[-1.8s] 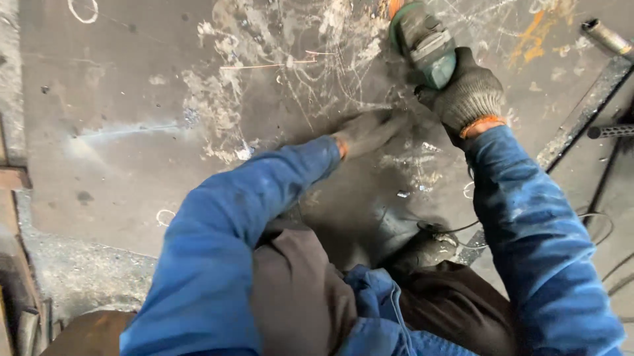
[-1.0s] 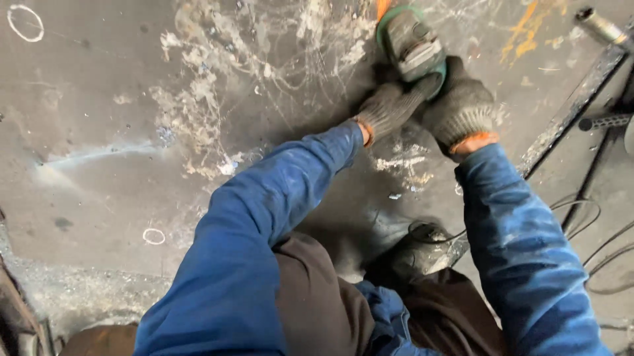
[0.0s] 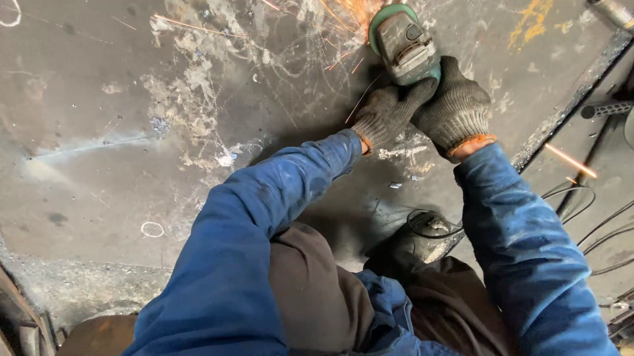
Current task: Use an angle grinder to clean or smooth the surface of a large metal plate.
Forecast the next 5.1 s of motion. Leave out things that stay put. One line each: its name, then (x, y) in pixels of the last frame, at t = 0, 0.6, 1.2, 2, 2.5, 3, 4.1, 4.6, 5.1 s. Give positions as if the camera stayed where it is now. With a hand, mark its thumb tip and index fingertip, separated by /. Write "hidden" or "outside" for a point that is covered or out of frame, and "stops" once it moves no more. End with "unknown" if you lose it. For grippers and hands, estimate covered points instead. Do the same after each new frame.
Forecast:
green corded angle grinder: (413, 61) (409, 68) (406, 68) (438, 57) (421, 50) (429, 60) (412, 55) (437, 45) (462, 22)
left hand: (432, 90)/(424, 93) (427, 96)/(416, 98) (426, 95)/(411, 106) (447, 85)/(433, 100) (441, 78)/(425, 72) (438, 87)/(429, 88) (431, 81)/(422, 74) (444, 81)/(434, 77) (465, 65)/(456, 63)
right hand: (411, 92)/(441, 72) (410, 95)/(438, 72) (420, 90)/(438, 71) (436, 82)/(459, 70) (428, 75)/(454, 61) (433, 82)/(448, 69) (431, 81)/(455, 64) (428, 83)/(451, 64) (420, 95)/(438, 73)

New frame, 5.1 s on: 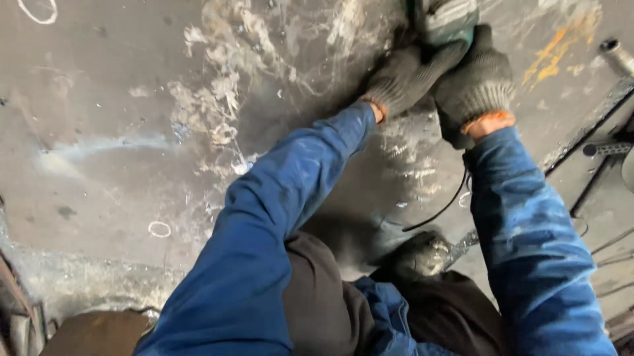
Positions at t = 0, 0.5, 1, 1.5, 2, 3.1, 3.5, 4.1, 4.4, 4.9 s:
green corded angle grinder: (449, 24) (416, 72) (493, 72) (521, 48) (380, 62) (366, 73) (378, 74) (371, 73) (369, 69) (375, 67)
left hand: (450, 65)/(442, 64) (416, 112)/(400, 100) (373, 156)/(380, 121) (413, 158)/(411, 157) (370, 92)/(385, 103) (374, 89)/(381, 73) (413, 94)/(401, 77) (398, 91)/(397, 79) (388, 92)/(395, 72) (388, 91)/(396, 70)
right hand: (407, 93)/(426, 72) (419, 102)/(444, 70) (467, 109)/(513, 89) (485, 94)/(528, 61) (382, 85)/(406, 67) (381, 93)/(399, 79) (383, 92)/(398, 79) (379, 93)/(393, 83) (381, 93)/(396, 80) (385, 98)/(407, 79)

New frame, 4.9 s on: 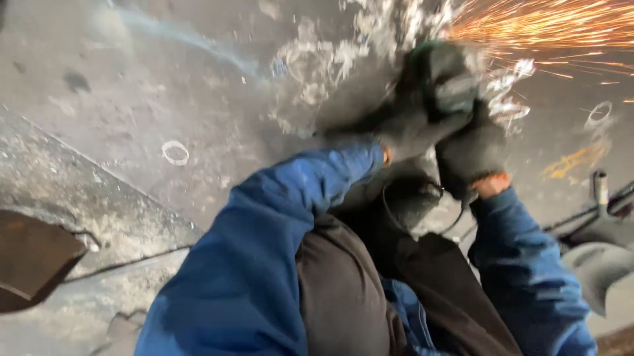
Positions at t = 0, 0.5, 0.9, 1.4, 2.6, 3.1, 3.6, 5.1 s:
green corded angle grinder: (452, 90) (451, 87) (452, 86) (456, 82) (447, 75) (446, 66) (447, 73) (451, 71)
left hand: (469, 120)/(464, 101) (462, 116)/(468, 88) (466, 111)/(469, 92) (463, 113)/(468, 88) (479, 99)/(459, 96) (455, 104)/(452, 88) (457, 104)/(463, 86) (464, 97)/(469, 81)
right hand: (449, 122)/(466, 113) (453, 112)/(467, 104) (452, 105)/(467, 99) (450, 104)/(471, 94) (451, 101)/(460, 93) (436, 103)/(459, 87) (437, 104)/(459, 90) (445, 98)/(467, 83)

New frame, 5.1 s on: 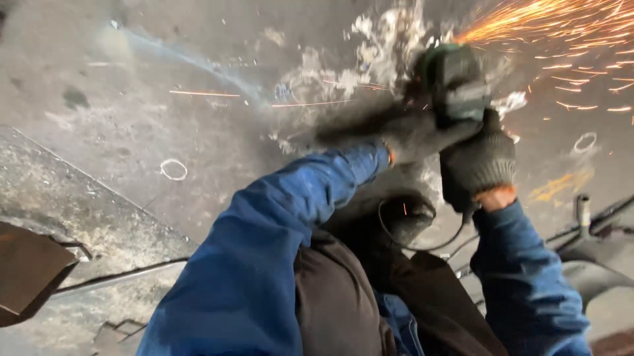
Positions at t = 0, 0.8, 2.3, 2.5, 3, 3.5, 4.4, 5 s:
green corded angle grinder: (463, 99) (463, 90) (434, 99) (433, 110) (436, 117) (436, 116) (434, 119) (444, 113)
left hand: (475, 128)/(479, 109) (469, 124)/(473, 108) (454, 132)/(445, 121) (457, 143)/(440, 123) (457, 145)/(447, 127) (460, 145)/(447, 139) (452, 146)/(442, 125) (456, 143)/(463, 123)
right hand: (455, 125)/(477, 111) (451, 117)/(478, 107) (432, 127)/(457, 107) (441, 139)/(449, 125) (447, 143)/(450, 132) (446, 143)/(450, 133) (441, 138)/(448, 132) (450, 127)/(457, 122)

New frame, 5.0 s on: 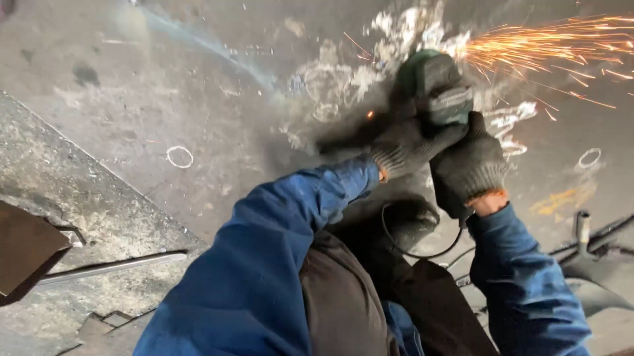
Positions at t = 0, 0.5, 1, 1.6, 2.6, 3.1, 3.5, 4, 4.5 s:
green corded angle grinder: (447, 102) (437, 98) (446, 107) (449, 97) (447, 101) (444, 93) (445, 104) (448, 100) (449, 84)
left hand: (459, 131)/(465, 113) (456, 127)/(443, 117) (457, 139)/(464, 121) (458, 128)/(463, 109) (466, 119)/(455, 77) (462, 123)/(451, 105) (452, 137)/(460, 116) (453, 142)/(461, 126) (458, 119)/(467, 100)
right hand: (452, 115)/(460, 111) (444, 126)/(449, 122) (441, 135)/(456, 125) (445, 122)/(458, 112) (458, 113)/(455, 86) (447, 119)/(455, 119) (443, 132)/(458, 123) (443, 131)/(455, 120) (444, 113)/(459, 99)

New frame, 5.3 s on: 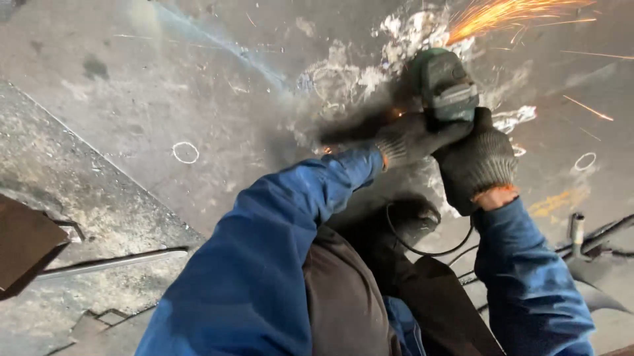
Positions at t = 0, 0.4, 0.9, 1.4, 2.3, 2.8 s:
green corded angle grinder: (453, 99) (444, 104) (436, 85) (445, 79) (441, 120) (439, 119)
left hand: (461, 129)/(462, 112) (455, 133)/(462, 121) (449, 117)/(451, 109) (452, 113)/(455, 96) (464, 151)/(453, 127) (462, 151)/(438, 125)
right hand: (444, 121)/(466, 113) (435, 129)/(465, 122) (432, 107)/(463, 93) (434, 108)/(464, 94) (444, 140)/(461, 132) (443, 147)/(454, 138)

